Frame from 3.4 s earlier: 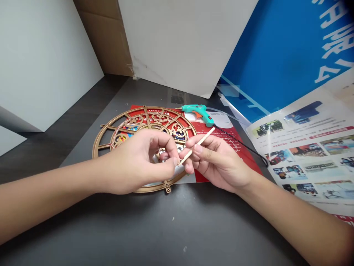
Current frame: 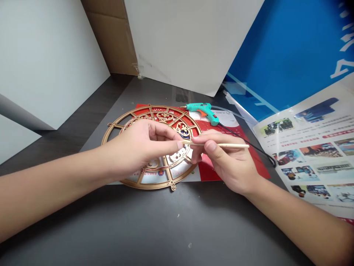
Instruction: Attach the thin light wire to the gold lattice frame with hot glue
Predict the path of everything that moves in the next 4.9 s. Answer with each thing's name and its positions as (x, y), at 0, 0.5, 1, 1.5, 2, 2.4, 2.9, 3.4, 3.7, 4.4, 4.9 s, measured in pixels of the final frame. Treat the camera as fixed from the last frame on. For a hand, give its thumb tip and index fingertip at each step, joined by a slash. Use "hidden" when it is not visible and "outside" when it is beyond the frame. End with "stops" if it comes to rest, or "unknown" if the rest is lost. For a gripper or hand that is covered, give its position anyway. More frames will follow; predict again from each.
thin wooden stick: (218, 145) (218, 141) (204, 142) (207, 163) (215, 182) stops
left hand: (184, 143)/(179, 152) (182, 149)/(178, 155) (166, 126)/(159, 135) (155, 132)/(150, 138) (156, 126)/(155, 136) (164, 128)/(154, 139) (166, 141)/(165, 142) (164, 140)/(168, 136) (165, 140)/(169, 136) (169, 140)/(170, 137) (170, 141)/(165, 144)
right hand: (203, 142)/(193, 141) (209, 135)/(194, 144) (199, 144)/(216, 161) (210, 166)/(232, 183) (211, 141)/(211, 142) (212, 129)/(210, 134) (210, 126)/(207, 131) (206, 134)/(204, 133) (204, 135)/(202, 138) (196, 149)/(204, 158) (190, 148)/(183, 146)

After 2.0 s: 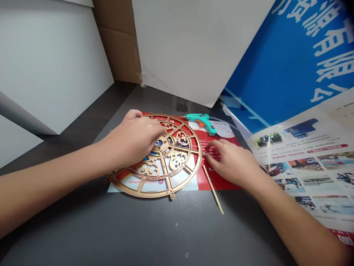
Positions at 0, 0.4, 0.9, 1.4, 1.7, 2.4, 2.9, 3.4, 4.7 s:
left hand: (158, 135)/(157, 145) (167, 138)/(156, 147) (167, 150)/(166, 150) (166, 148)/(169, 144) (167, 148)/(170, 145) (170, 148)/(171, 145) (171, 150)/(166, 152) (170, 150)/(167, 152) (145, 122)/(146, 115)
right hand: (209, 151)/(209, 152) (211, 140)/(208, 144) (209, 137)/(206, 141) (205, 144)/(203, 142) (203, 145)/(201, 147) (195, 159)/(203, 167) (190, 157)/(183, 155) (181, 154)/(170, 150) (199, 146)/(211, 158)

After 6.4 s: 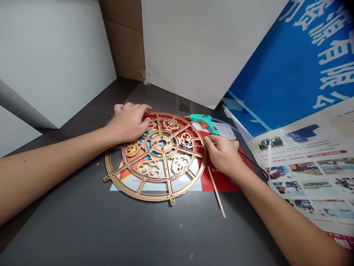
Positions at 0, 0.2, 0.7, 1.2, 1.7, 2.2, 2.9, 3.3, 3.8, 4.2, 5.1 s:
round gold lattice frame: (160, 146) (161, 147) (162, 151) (166, 150) stops
left hand: (150, 118)/(152, 111) (152, 118)/(153, 111) (176, 147)/(174, 151) (169, 152)/(183, 157) (172, 152)/(182, 157) (180, 155)/(181, 154) (179, 150)/(177, 156) (175, 159)/(171, 167) (176, 160)/(180, 169) (176, 159)/(173, 166) (181, 154)/(171, 160)

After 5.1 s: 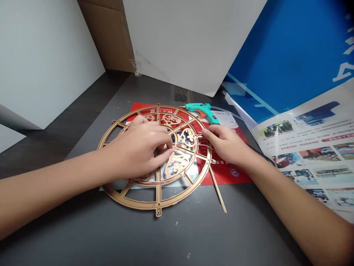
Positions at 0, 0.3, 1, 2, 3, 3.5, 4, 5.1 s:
left hand: (174, 148)/(165, 156) (173, 150)/(163, 157) (172, 151)/(163, 157) (172, 151)/(165, 157) (170, 153)/(163, 161) (166, 157)/(151, 169) (159, 166)/(142, 175) (169, 169)/(152, 177)
right hand: (198, 128)/(213, 141) (202, 131)/(208, 140) (180, 157)/(178, 162) (179, 161)/(175, 161) (180, 165)/(174, 160) (182, 162)/(177, 162) (181, 163)/(176, 162) (182, 160)/(178, 161)

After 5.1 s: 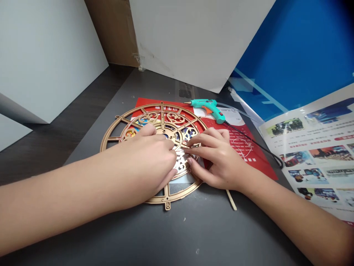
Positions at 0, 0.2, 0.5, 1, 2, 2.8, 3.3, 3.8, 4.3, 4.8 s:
right hand: (189, 156)/(184, 157) (188, 157)/(183, 157) (188, 158)/(182, 158) (189, 157)/(183, 157) (187, 158)/(180, 154) (188, 145)/(179, 145) (190, 145)/(177, 145) (190, 143)/(179, 144) (190, 143)/(180, 142) (190, 144)/(177, 146)

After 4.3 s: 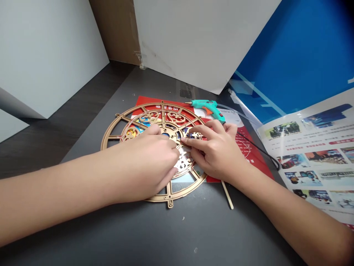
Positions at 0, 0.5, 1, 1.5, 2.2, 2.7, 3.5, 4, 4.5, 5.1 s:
left hand: (177, 166)/(160, 173) (177, 165)/(161, 170) (177, 151)/(162, 161) (177, 154)/(167, 161) (179, 158)/(158, 165) unknown
right hand: (190, 143)/(180, 142) (190, 144)/(176, 145) (190, 144)/(180, 146) (189, 148)/(176, 148) (190, 148)/(179, 148) (192, 146)/(183, 147) (191, 149)/(177, 147) (190, 150)/(177, 148) (191, 148)/(179, 150) (188, 148)/(175, 143)

